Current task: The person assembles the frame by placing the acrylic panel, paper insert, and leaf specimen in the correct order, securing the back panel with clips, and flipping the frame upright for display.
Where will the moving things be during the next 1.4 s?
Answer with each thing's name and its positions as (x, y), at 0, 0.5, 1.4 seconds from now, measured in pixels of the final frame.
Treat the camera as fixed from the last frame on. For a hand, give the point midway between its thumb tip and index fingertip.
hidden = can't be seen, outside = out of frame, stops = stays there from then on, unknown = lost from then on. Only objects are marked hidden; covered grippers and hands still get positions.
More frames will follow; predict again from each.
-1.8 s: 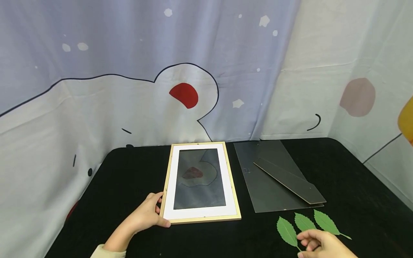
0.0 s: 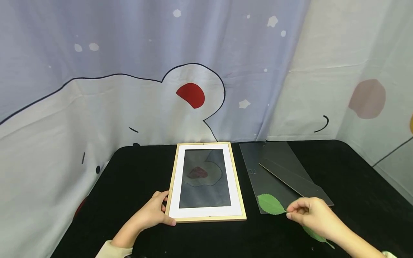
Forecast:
green leaf: (270, 204) (243, 165) (211, 139)
right hand: (283, 214) (255, 172) (220, 144)

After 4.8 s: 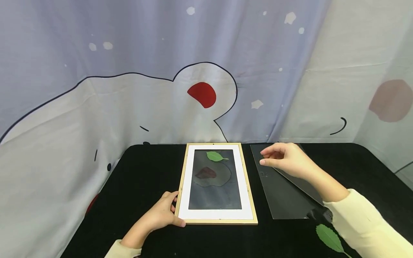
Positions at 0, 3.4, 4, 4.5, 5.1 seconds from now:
green leaf: (329, 238) (323, 234) (297, 211) (269, 192) (242, 171)
right hand: (258, 158) (334, 247) (308, 221) (279, 201) (253, 177)

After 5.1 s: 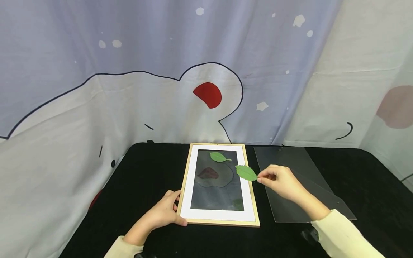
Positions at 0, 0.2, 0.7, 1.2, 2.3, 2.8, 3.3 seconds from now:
green leaf: (246, 173) (236, 168) (223, 164) (218, 162) (217, 166) (217, 169) hidden
right hand: (256, 179) (246, 174) (232, 168) (226, 166) (225, 169) (226, 171) unknown

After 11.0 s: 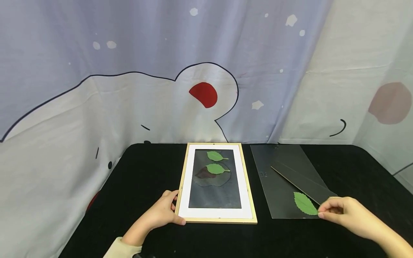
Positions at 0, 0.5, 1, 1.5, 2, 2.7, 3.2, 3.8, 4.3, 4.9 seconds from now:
green leaf: (305, 204) (278, 194) (254, 186) (232, 182) (219, 182) (214, 186) stops
right hand: (315, 213) (288, 202) (263, 194) (242, 189) (229, 187) (223, 190) (223, 191) (223, 191) (234, 178) (280, 168)

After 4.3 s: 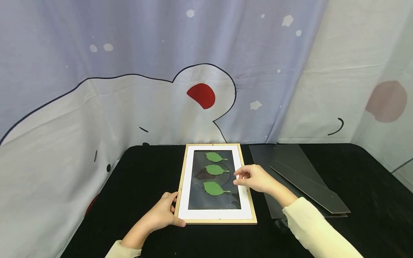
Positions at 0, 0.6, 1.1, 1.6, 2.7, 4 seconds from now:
right hand: (233, 178) (279, 168) (309, 174) (322, 181) (320, 190) (311, 191)

